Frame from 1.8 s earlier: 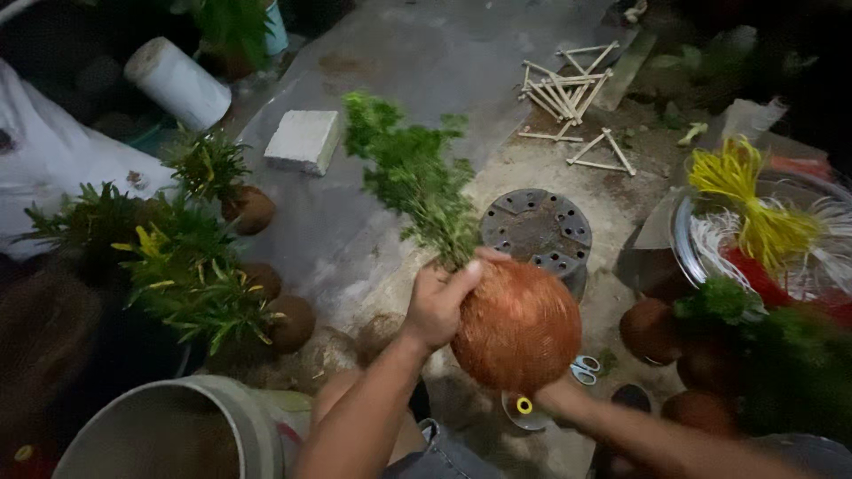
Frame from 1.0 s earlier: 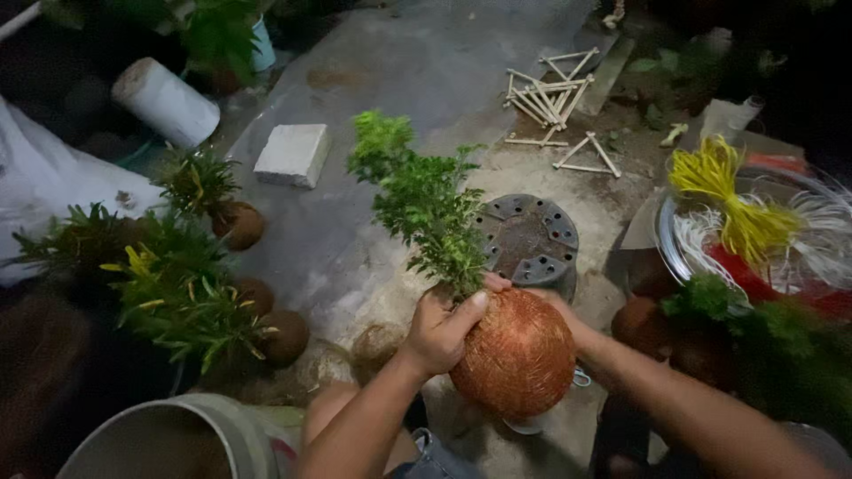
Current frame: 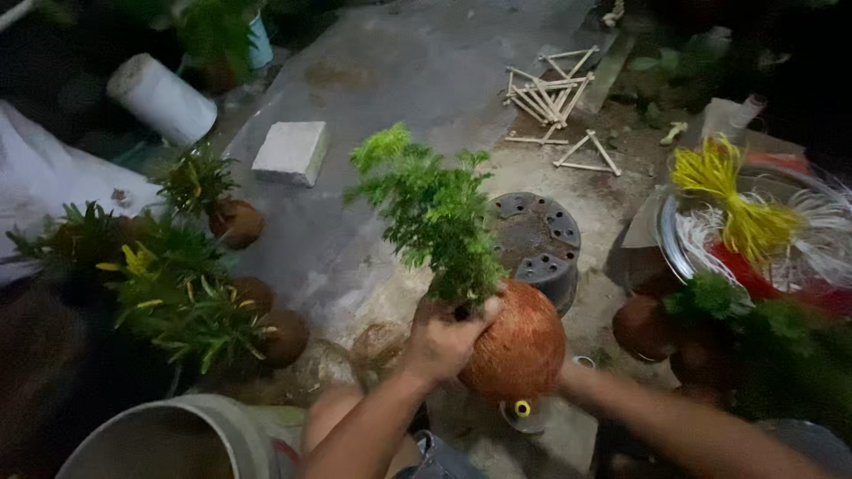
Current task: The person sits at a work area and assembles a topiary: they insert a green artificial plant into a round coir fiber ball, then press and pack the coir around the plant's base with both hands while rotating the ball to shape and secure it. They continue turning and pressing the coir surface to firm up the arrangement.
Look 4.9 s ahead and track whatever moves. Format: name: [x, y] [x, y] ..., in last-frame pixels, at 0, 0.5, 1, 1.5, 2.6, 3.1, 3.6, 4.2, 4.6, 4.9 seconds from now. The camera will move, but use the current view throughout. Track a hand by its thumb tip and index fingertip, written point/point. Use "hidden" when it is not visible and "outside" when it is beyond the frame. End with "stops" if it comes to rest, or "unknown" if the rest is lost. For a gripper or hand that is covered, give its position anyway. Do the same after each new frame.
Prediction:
coir ball with green leafy plant: [509, 339] [499, 340] [511, 324] [500, 310] [511, 304] [513, 296] [520, 321] [512, 297] [529, 293] [516, 304]
left hand: [496, 304]/[497, 290] [502, 309]/[494, 283] [468, 282]/[478, 273] [497, 285]/[488, 262] [421, 264]/[468, 261] [445, 269]/[486, 259] [448, 272]/[503, 271] [450, 269]/[476, 252] [439, 254]/[481, 239] [446, 258]/[501, 252]
right hand: [491, 327]/[481, 292] [536, 330]/[528, 318] [494, 336]/[486, 342] [541, 268]/[499, 272] [558, 252]/[506, 262] [579, 240]/[517, 251] [569, 263]/[515, 273] [574, 253]/[526, 252] [581, 238]/[531, 242] [573, 238]/[524, 250]

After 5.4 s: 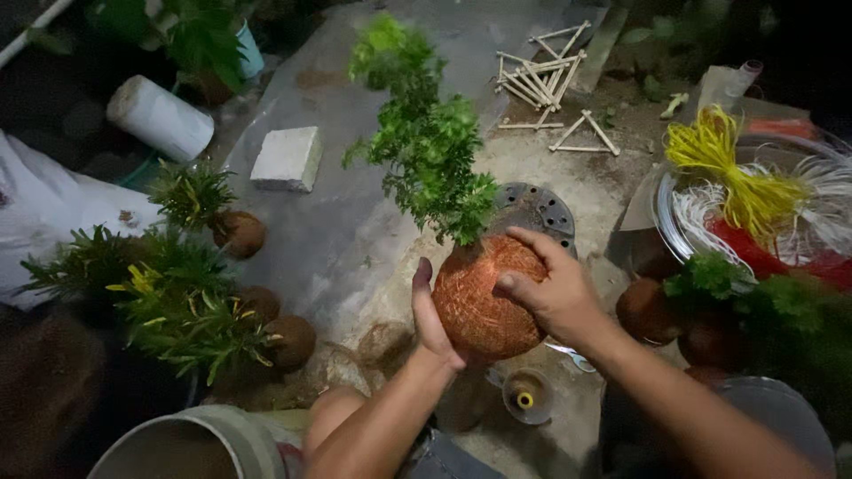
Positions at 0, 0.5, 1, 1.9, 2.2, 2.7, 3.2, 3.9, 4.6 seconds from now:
coir ball with green leafy plant: [490, 298] [490, 289] [488, 280] [486, 289] [487, 279] [492, 272] [495, 296] [492, 311] [495, 296]
left hand: [421, 259]/[484, 246] [418, 258]/[469, 244] [408, 260]/[455, 249] [419, 267]/[465, 256] [418, 272]/[461, 254] [421, 265]/[453, 252] [436, 266]/[482, 265] [421, 269]/[476, 273] [441, 259]/[484, 254]
right hand: [500, 278]/[511, 234] [529, 260]/[521, 232] [578, 243]/[529, 226] [535, 255]/[505, 225] [567, 238]/[516, 222] [568, 226]/[508, 227] [555, 241]/[495, 251] [518, 316]/[505, 229] [569, 232]/[513, 231]

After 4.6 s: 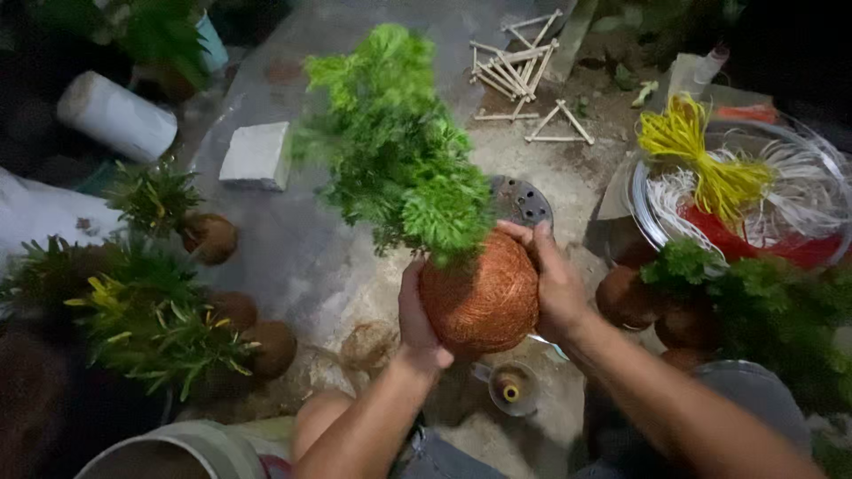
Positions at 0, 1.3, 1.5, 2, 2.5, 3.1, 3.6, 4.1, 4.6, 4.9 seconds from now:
coir ball with green leafy plant: [478, 291] [484, 275] [482, 268] [492, 270] [489, 265] [502, 283] [487, 265] [495, 318] [494, 297] [492, 303]
left hand: [422, 256]/[465, 249] [412, 267]/[451, 243] [412, 272]/[438, 248] [420, 251]/[460, 233] [415, 264]/[454, 240] [426, 237]/[489, 229] [415, 257]/[452, 244] [429, 285]/[474, 278] [430, 274]/[462, 265] [426, 279]/[459, 272]
right hand: [548, 224]/[493, 225] [555, 236]/[496, 234] [556, 245]/[512, 228] [549, 235]/[508, 232] [561, 230]/[507, 220] [548, 220]/[507, 228] [548, 233]/[502, 228] [550, 275]/[504, 280] [514, 289]/[522, 255] [509, 295]/[521, 260]

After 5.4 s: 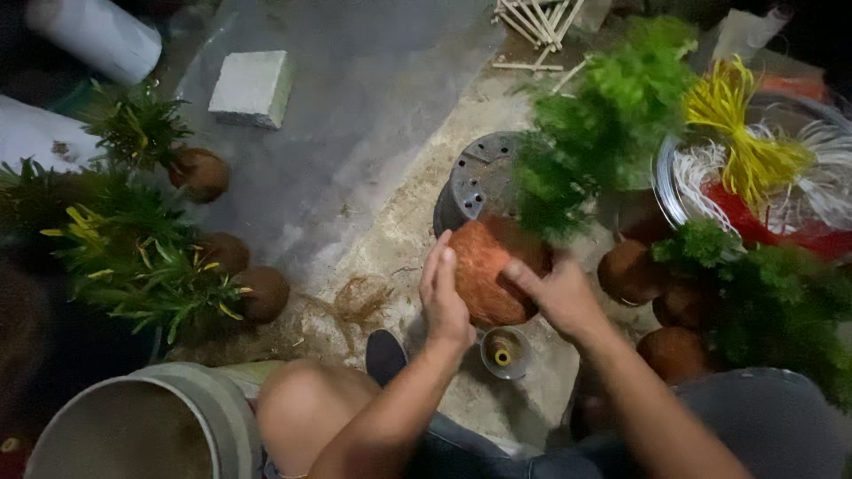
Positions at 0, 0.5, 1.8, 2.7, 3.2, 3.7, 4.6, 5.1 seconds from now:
coir ball with green leafy plant: [499, 270] [498, 280] [497, 271] [510, 283] [505, 271] [487, 260] [519, 255] [481, 267]
left hand: [444, 250]/[453, 231] [447, 260]/[450, 239] [435, 253]/[473, 240] [435, 253]/[452, 213] [411, 255]/[443, 225] [415, 239]/[472, 219] [445, 243]/[472, 245] [414, 236]/[466, 219]
right hand: [508, 269]/[526, 238] [497, 292]/[515, 250] [583, 251]/[544, 233] [556, 242]/[513, 241] [570, 244]/[524, 232] [566, 246]/[537, 226] [588, 239]/[540, 221] [574, 214]/[527, 202]

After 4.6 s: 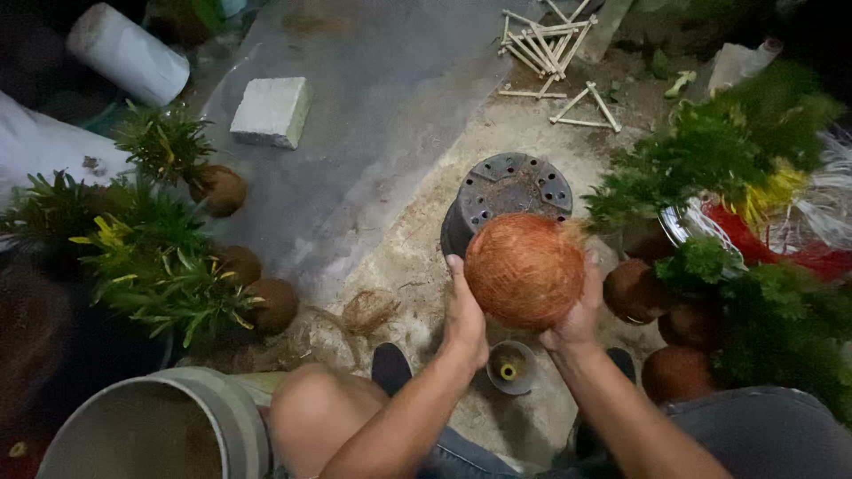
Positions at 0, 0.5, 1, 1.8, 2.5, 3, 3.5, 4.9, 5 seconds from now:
coir ball with green leafy plant: [524, 270] [487, 280] [503, 286] [491, 287] [491, 285] [494, 276] [502, 286] [532, 274] [524, 280]
left hand: [453, 257]/[479, 261] [423, 250]/[472, 234] [435, 253]/[488, 244] [423, 262]/[462, 250] [424, 268]/[454, 253] [424, 266]/[461, 250] [437, 255]/[483, 246] [420, 253]/[457, 239] [427, 257]/[467, 236]
right hand: [592, 255]/[544, 237] [577, 230]/[532, 219] [564, 243]/[521, 243] [563, 257]/[513, 249] [555, 261]/[510, 251] [561, 256]/[522, 246] [564, 249]/[510, 244] [583, 250]/[538, 237] [584, 254]/[533, 242]

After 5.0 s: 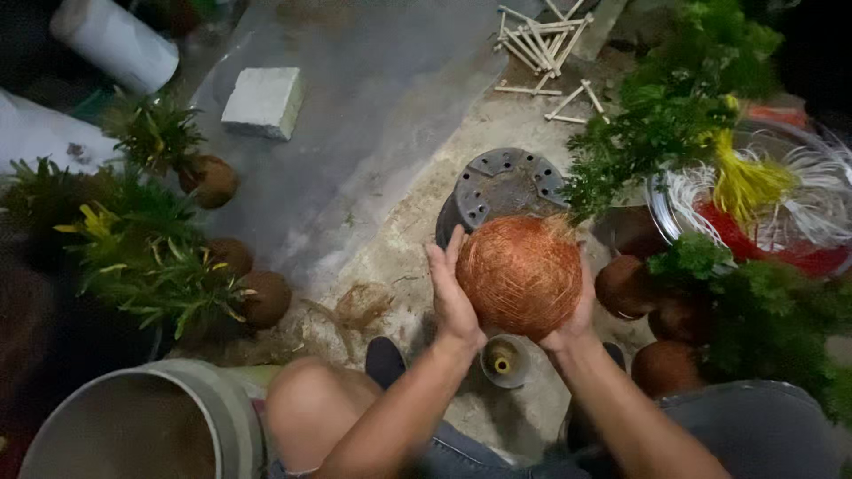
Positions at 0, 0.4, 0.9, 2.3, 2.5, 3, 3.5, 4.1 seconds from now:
coir ball with green leafy plant: [519, 274] [522, 271] [529, 261] [523, 265] [524, 258] [501, 265] [512, 266] [506, 290]
left hand: [424, 250]/[462, 230] [433, 249]/[453, 219] [500, 273]/[469, 217] [534, 329]/[464, 248] [524, 328]/[455, 242] [416, 247]/[482, 228] [419, 251]/[469, 224] [421, 246]/[476, 242]
right hand: [579, 249]/[529, 237] [576, 249]/[526, 231] [580, 240]/[524, 223] [593, 254]/[537, 230] [592, 253]/[539, 226] [589, 247]/[551, 221] [574, 270]/[559, 241] [531, 277]/[528, 239]

